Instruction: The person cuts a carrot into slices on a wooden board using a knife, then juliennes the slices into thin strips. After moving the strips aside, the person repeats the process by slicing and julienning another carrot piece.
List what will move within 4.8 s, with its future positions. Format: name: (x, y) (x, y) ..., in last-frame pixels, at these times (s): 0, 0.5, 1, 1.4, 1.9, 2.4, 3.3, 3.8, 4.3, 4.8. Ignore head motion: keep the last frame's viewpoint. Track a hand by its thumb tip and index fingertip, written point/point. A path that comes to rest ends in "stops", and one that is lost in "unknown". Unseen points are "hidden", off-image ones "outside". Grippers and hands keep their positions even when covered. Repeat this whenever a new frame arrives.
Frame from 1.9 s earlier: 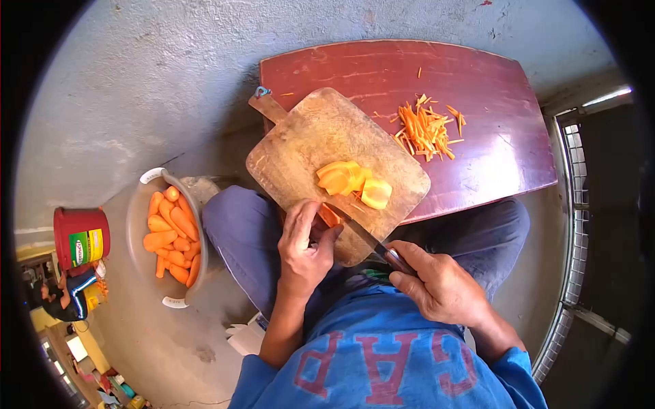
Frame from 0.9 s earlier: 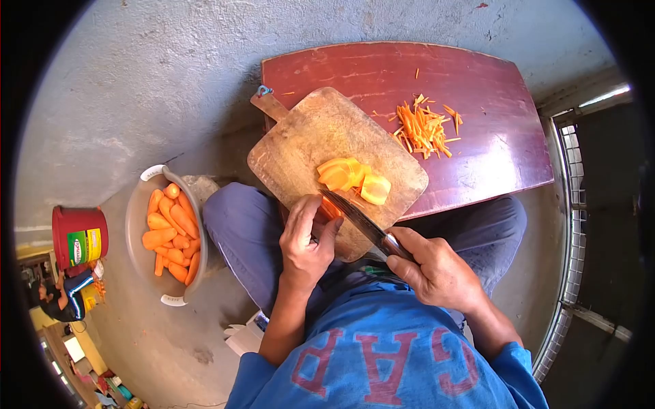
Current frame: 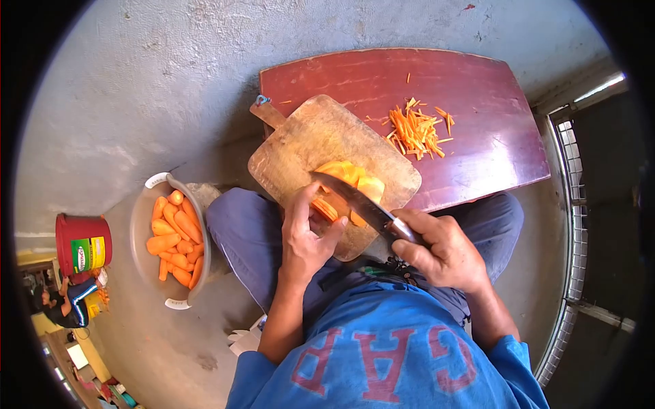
cleaver knife: (369, 213) (420, 226) (414, 224) (415, 194) (365, 167) (383, 211) (405, 167) (405, 174) (411, 172) (404, 177)
carrot piece: (324, 209) (336, 217) (361, 212) (332, 205) (338, 218) (308, 221) (330, 203) (330, 193) stops
pile of carrot slices: (350, 178) (350, 178) (350, 178) (350, 178) (326, 155) (316, 139) stops
left hand: (340, 217)/(318, 186) (348, 225)/(338, 198) (365, 230)/(363, 198) (347, 213)/(333, 188) (351, 228)/(336, 204) (321, 230)/(307, 206) (341, 211)/(330, 189) (332, 201)/(301, 176) (269, 165)/(278, 166) (265, 167)/(270, 165)
right hand: (396, 247)/(389, 222) (438, 250)/(428, 239) (431, 223)/(427, 232) (436, 215)/(430, 214) (391, 177)/(375, 162) (416, 218)/(402, 204) (421, 173)/(415, 179) (423, 169)/(416, 174) (425, 172)/(420, 178) (418, 178)/(414, 183)

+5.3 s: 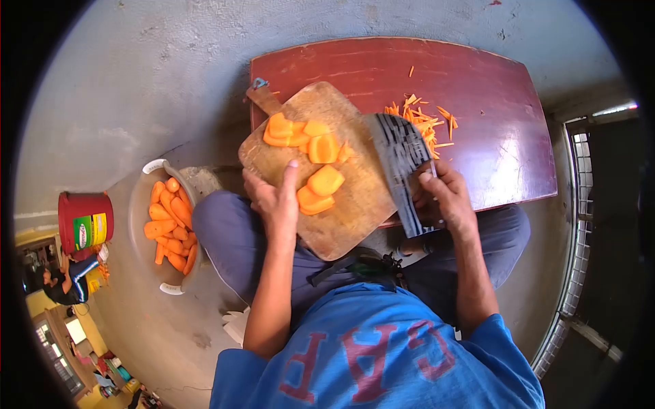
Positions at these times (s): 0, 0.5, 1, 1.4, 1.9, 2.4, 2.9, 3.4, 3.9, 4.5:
cleaver knife: (406, 172) (397, 186) (385, 210) (409, 176) (421, 208) (346, 195) (381, 212) (380, 221) (380, 221) (372, 215)
wooden cutting board: (321, 169) (325, 168) (325, 168) (327, 167) (335, 198) stops
carrot piece: (319, 190) (321, 189) (325, 191) (341, 231) stops
pile of carrot slices: (302, 138) (302, 138) (302, 138) (302, 138) (302, 138) (310, 177) (300, 170) stops
left hand: (288, 161)/(248, 167) (325, 214)/(304, 174) (326, 209)/(324, 178) (284, 151)/(254, 122) (316, 207)/(294, 168) (330, 198)/(301, 155) (317, 188)/(298, 159) (336, 202)/(337, 201) (342, 203)/(346, 200) (340, 205)/(343, 205)
right hand: (421, 174)/(415, 175) (414, 210)/(422, 198) (408, 233)/(414, 216) (422, 184)/(417, 189) (434, 224)/(431, 225) (362, 223)/(357, 190) (401, 245)/(397, 210) (397, 251)/(394, 218) (398, 254)/(396, 221) (389, 244)/(392, 223)

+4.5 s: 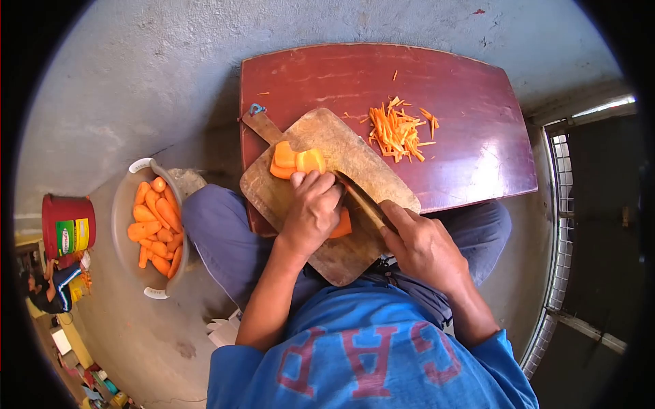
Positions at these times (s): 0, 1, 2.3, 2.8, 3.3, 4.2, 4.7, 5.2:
cleaver knife: (368, 206) (383, 209) (413, 191) (424, 188) (396, 219) (401, 205) (402, 207) (394, 192)
carrot piece: (342, 223) (335, 222) (355, 226) stops
left hand: (334, 199)/(337, 199) (341, 238)/(332, 205) (357, 167)/(395, 157) (376, 169)/(400, 168) (360, 185)/(368, 178) (361, 194)/(361, 194) stops
right hand: (386, 234)/(387, 213) (402, 248)/(402, 211) (437, 230)/(437, 206) (438, 220)/(437, 201) (416, 255)/(409, 233) (418, 245)/(423, 208) (418, 251)/(422, 214) (409, 229)/(412, 197)

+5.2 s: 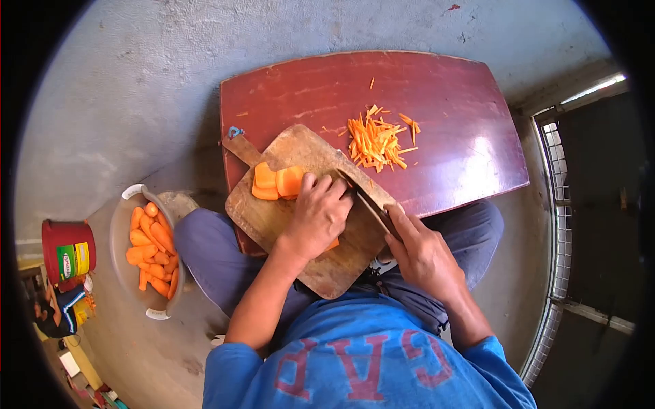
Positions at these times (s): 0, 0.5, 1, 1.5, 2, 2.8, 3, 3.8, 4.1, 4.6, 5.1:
cleaver knife: (372, 206) (370, 207) (368, 211) (375, 212) (398, 177) (403, 218) (378, 234) (371, 245) (369, 249) (367, 252) (360, 246)
carrot piece: (333, 243) (333, 243) (333, 243) (333, 243) (333, 243) (333, 245) (325, 244) (331, 227) (332, 225) (336, 218) (331, 222)
left hand: (344, 208)/(340, 211) (338, 208)/(336, 211) (336, 210)/(334, 210) (331, 206)/(334, 205) (349, 186)/(347, 175) (332, 244)/(318, 216) (321, 258)/(311, 225) (332, 242)/(329, 219) stops
right hand: (391, 242)/(391, 209) (388, 241)/(389, 210) (387, 245)/(388, 214) (396, 249)/(396, 218) (418, 208)/(413, 180) (425, 250)/(424, 217) (405, 265)/(401, 231) (390, 282)/(388, 247) (386, 285)/(387, 245) (389, 296)/(389, 256) (384, 287)/(384, 257)

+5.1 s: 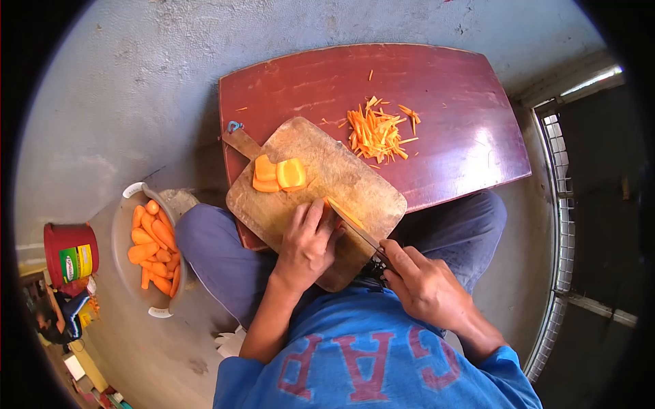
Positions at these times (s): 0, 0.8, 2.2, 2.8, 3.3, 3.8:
cleaver knife: (362, 235) (352, 229) (353, 231) (345, 227) (356, 235) (343, 222)
right hand: (388, 277)/(387, 246) (376, 264)/(373, 237) (374, 260)/(369, 230) (372, 259)/(367, 231) (382, 268)/(375, 238) (369, 260)/(364, 231)

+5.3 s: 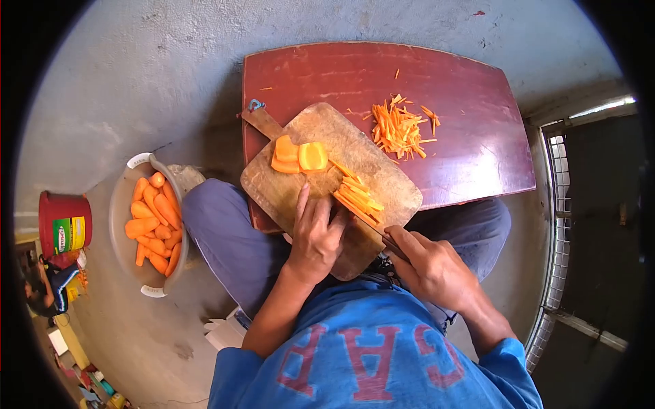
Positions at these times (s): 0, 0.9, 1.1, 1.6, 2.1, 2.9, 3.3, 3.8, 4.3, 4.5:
cleaver knife: (370, 225) (362, 217) (358, 212) (341, 206) (347, 206) (364, 212) (374, 231) (365, 228) (368, 233) (362, 222)
left hand: (347, 220)/(349, 203) (343, 221)/(347, 207) (339, 221)/(345, 208) (347, 226)/(345, 210) (352, 225)/(341, 201) (328, 211)/(319, 195) (351, 229)/(350, 214) (335, 235)/(342, 218) (340, 232)/(345, 217) (341, 232)/(346, 215)
right hand: (391, 260)/(389, 230) (387, 250)/(384, 219) (383, 247)/(380, 219) (366, 241)/(359, 208) (374, 244)/(368, 212) (388, 250)/(384, 218) (394, 267)/(390, 232) (386, 266)/(384, 234) (390, 265)/(389, 240) (387, 261)/(386, 237)

